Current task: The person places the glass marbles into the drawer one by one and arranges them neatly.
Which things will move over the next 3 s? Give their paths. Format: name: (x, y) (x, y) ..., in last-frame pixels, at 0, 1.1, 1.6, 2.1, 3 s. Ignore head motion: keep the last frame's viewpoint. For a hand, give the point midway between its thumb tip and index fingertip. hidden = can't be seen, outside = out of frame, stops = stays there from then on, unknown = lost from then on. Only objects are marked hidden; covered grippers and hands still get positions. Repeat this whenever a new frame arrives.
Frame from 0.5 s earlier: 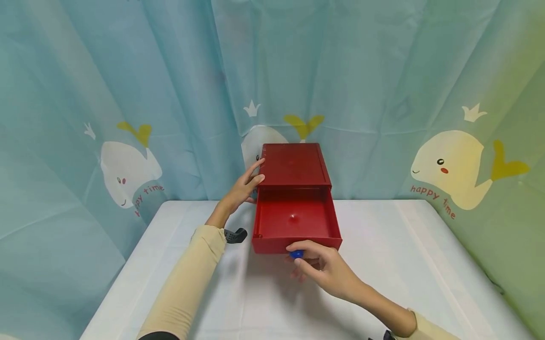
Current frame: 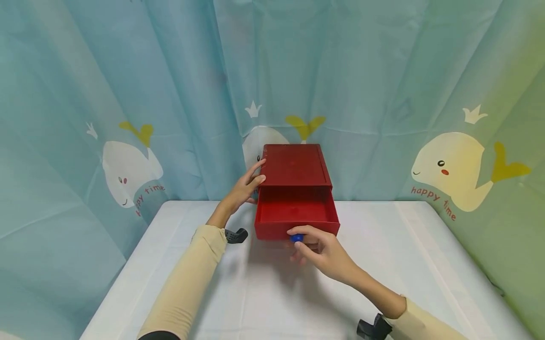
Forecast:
red drawer with blue knob: (296, 217) (295, 199) stops
right hand: (292, 242) (290, 209) (289, 202) (289, 202) (292, 211)

